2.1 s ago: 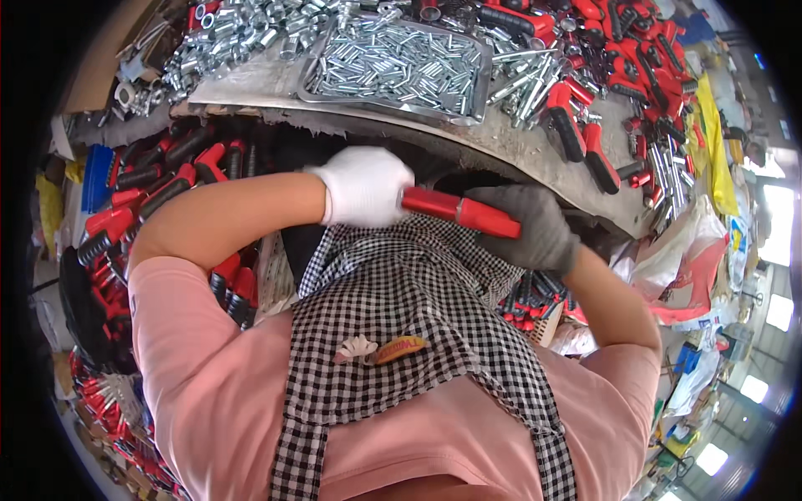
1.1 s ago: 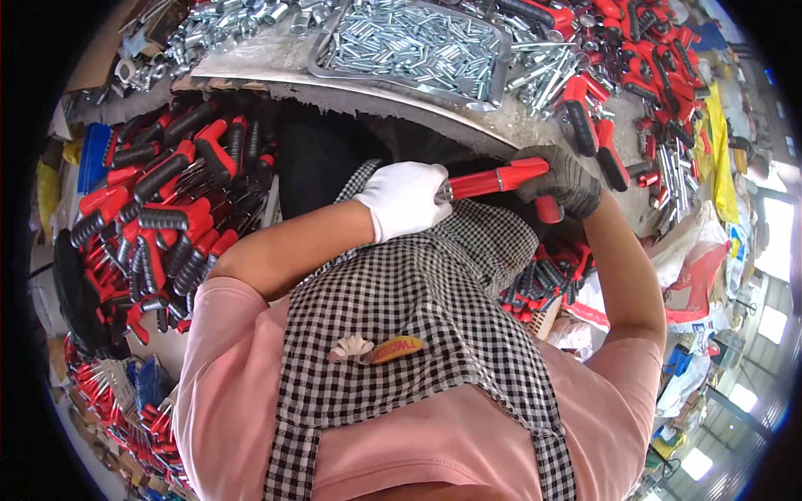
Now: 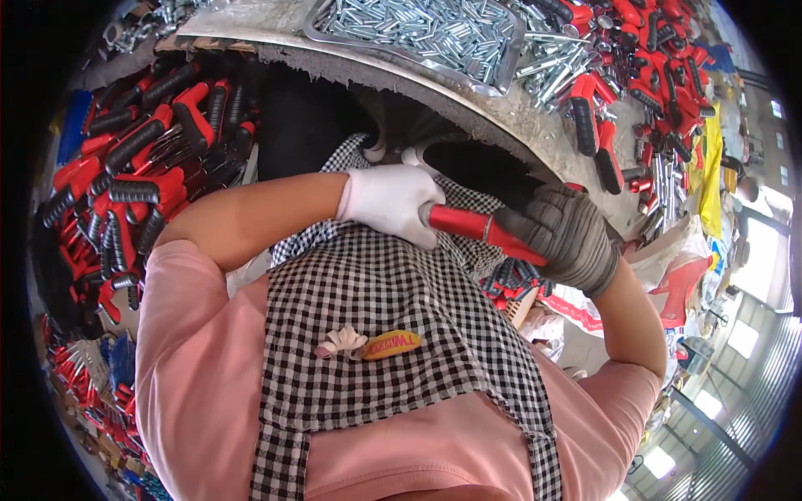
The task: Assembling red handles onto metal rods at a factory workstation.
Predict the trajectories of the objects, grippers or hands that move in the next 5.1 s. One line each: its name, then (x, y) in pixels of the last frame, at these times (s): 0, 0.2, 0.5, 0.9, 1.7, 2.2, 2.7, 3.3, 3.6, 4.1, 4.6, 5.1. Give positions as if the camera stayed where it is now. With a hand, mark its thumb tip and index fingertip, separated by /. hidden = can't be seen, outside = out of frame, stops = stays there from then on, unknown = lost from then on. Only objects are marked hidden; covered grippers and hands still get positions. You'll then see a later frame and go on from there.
red-handled tool with metal barrel: (484, 228) (475, 239) (469, 243) (471, 236) (467, 235) (475, 201) (467, 221) (481, 228) (474, 219) (499, 187) (488, 224) (487, 229)
left hand: (428, 244)/(414, 226) (427, 254)/(416, 245) (419, 249)/(411, 247) (431, 259)/(419, 249) (420, 268)/(410, 247) (428, 195)/(421, 189) (425, 239)/(413, 233) (437, 260)/(425, 247) (429, 222)/(421, 216) (443, 201)/(435, 168) (427, 258)/(425, 237) (446, 254)/(433, 249)
right hand: (522, 247)/(498, 214) (514, 257)/(487, 222) (509, 266)/(487, 227) (529, 252)/(495, 234) (523, 248)/(495, 230) (491, 249)/(487, 209) (509, 226)/(494, 198) (532, 235)/(507, 213) (499, 259)/(488, 212) (523, 227)/(509, 181) (548, 234)/(528, 223) (541, 242)/(526, 209)

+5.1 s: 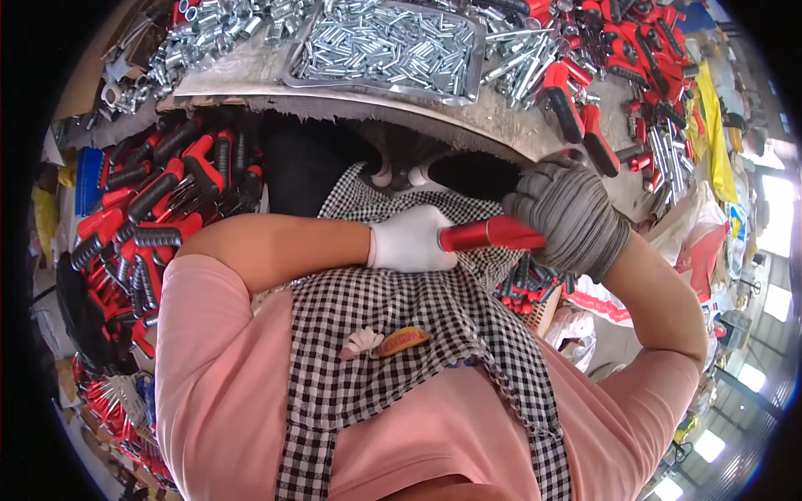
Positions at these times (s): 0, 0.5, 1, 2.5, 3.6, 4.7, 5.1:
red-handled tool with metal barrel: (482, 233) (510, 144) (504, 137) (395, 139) (464, 195) hidden hidden
left hand: (449, 263)/(437, 260) (436, 436)/(490, 389) (411, 380)/(438, 345) (242, 14)/outside (423, 157)/(441, 168) (423, 188)/(421, 192) (410, 205)/(408, 208)
right hand: (536, 237)/(514, 207) (543, 178)/(535, 148) (523, 200)/(525, 156) (406, 207)/(400, 170) (493, 220)/(480, 209) (411, 176)/(412, 176) (397, 197)/(402, 196)

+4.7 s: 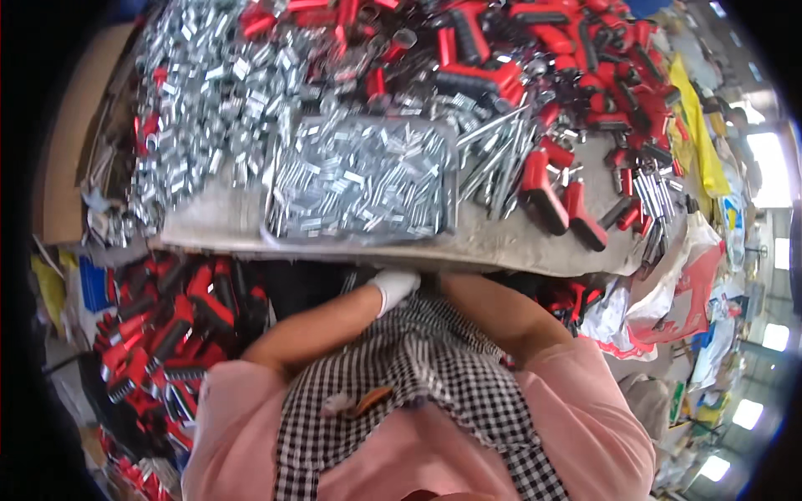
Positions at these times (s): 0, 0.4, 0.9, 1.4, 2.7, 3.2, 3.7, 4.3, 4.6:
red-handled tool with metal barrel: hidden hidden (421, 306) (466, 354) hidden hidden hidden hidden hidden
short steel rod: hidden hidden hidden hidden hidden hidden (516, 211) (437, 243) (470, 253)
left hand: (419, 277)/(418, 279) (409, 291)/(408, 292) (361, 240)/(380, 228) (468, 367)/(479, 358) (462, 340)/(457, 322) (476, 140)/(476, 122) (500, 225)/(509, 208) (423, 232)/(426, 189) (476, 233)/(499, 194)
right hand: (406, 262)/(407, 259) (396, 283)/(400, 279) (444, 335)/(438, 320) (495, 363)/(459, 351) (501, 373)/(505, 367) (514, 310)/(518, 290) (513, 267)/(547, 218) (435, 274)/(429, 245) (463, 270)/(451, 234)

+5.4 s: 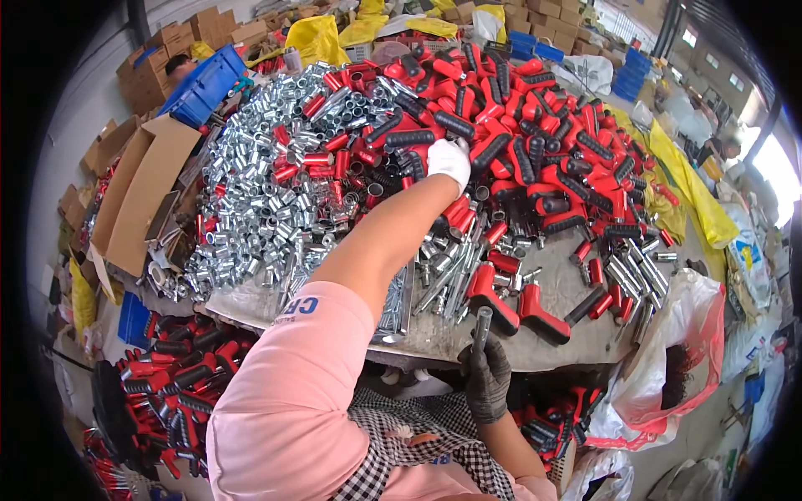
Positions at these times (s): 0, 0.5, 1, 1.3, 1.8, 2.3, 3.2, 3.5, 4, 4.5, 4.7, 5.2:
short steel rod: (481, 333) (480, 341) (454, 356) (452, 358) (379, 387) (404, 354) (424, 374) (424, 378) (486, 360) (490, 361) (488, 358) (458, 367)
small steel fitting: hidden hidden hidden (410, 233) (367, 376) (380, 325) (391, 364) (418, 357) (466, 344) (472, 342) (469, 339) (437, 345)
left hand: (457, 152)/(455, 151) (426, 185)/(421, 163) (439, 190)/(436, 156) (408, 256)/(416, 218) (374, 397)/(377, 379) (376, 310)/(377, 300) (375, 381)/(389, 355) (405, 388)/(405, 371) (468, 213)/(461, 194) (441, 163)/(437, 157) (438, 146)/(430, 142) (388, 272)/(397, 272)
right hand: (477, 352)/(472, 333) (471, 366)/(466, 347) (444, 380)/(450, 360) (445, 372)/(440, 356) (370, 423)/(376, 351) (407, 375)/(404, 354) (411, 389)/(421, 356) (406, 393)/(417, 343) (485, 374)/(486, 360) (482, 375)/(487, 358) (484, 373)/(486, 358) (456, 381)/(460, 365)

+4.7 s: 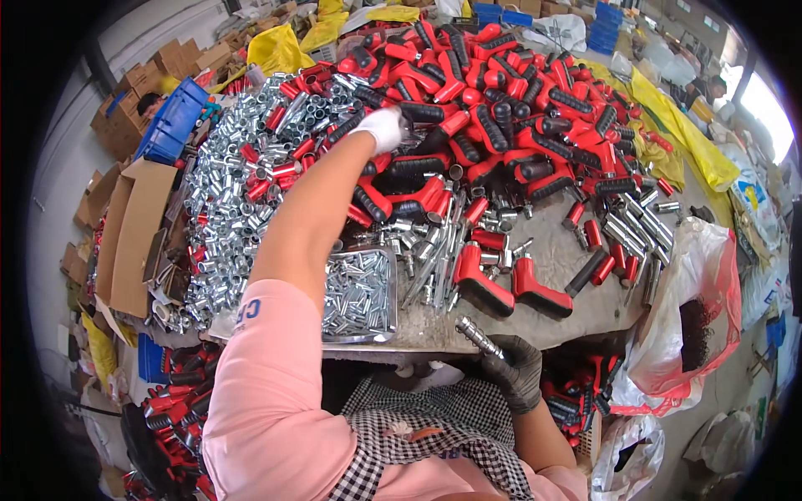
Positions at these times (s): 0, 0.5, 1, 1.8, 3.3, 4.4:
short steel rod: (486, 343) (454, 357) (424, 391) (408, 395) (398, 408) hidden
small steel fitting: (464, 326) (429, 338) (389, 382) hidden hidden hidden
steel barrel tube: hidden (359, 271) (348, 386) (389, 394) (382, 406) (388, 412)
left hand: (406, 132)/(398, 129) (360, 272)/(374, 270) (320, 392)/(343, 372) (390, 380)/(372, 390) (372, 381)/(374, 386) (382, 427)/(375, 404)
right hand: (483, 360)/(485, 343) (453, 373)/(457, 355) (426, 409)/(428, 386) (388, 415)/(391, 385) (377, 424)/(384, 395) (396, 424)/(392, 397)

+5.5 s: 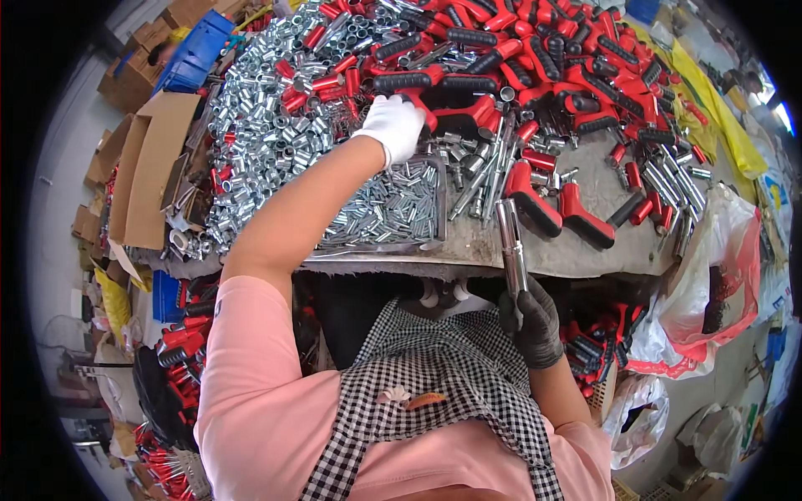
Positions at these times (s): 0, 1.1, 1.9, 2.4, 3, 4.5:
red and black pistol-grip handle: (530, 200) (530, 200) (530, 200) (530, 200) (549, 177) (475, 337)
steel barrel tube: (511, 244) (432, 291) (383, 346) hidden hidden hidden
red metal sleeve: hidden (416, 248) (390, 283) (413, 289) (424, 287) (417, 335)
coil spring: hidden hidden hidden (437, 276) (460, 276) hidden
left hand: (409, 136)/(411, 124) (407, 247)/(435, 215) (396, 315)/(413, 307) (422, 309)/(407, 293) (431, 310)/(411, 294) (393, 351)/(389, 341)
right hand: (524, 294)/(502, 275) (436, 319)/(419, 290) (430, 137)/(436, 111) (442, 287)/(434, 264) (527, 193)/(551, 151) (472, 341)/(444, 333)

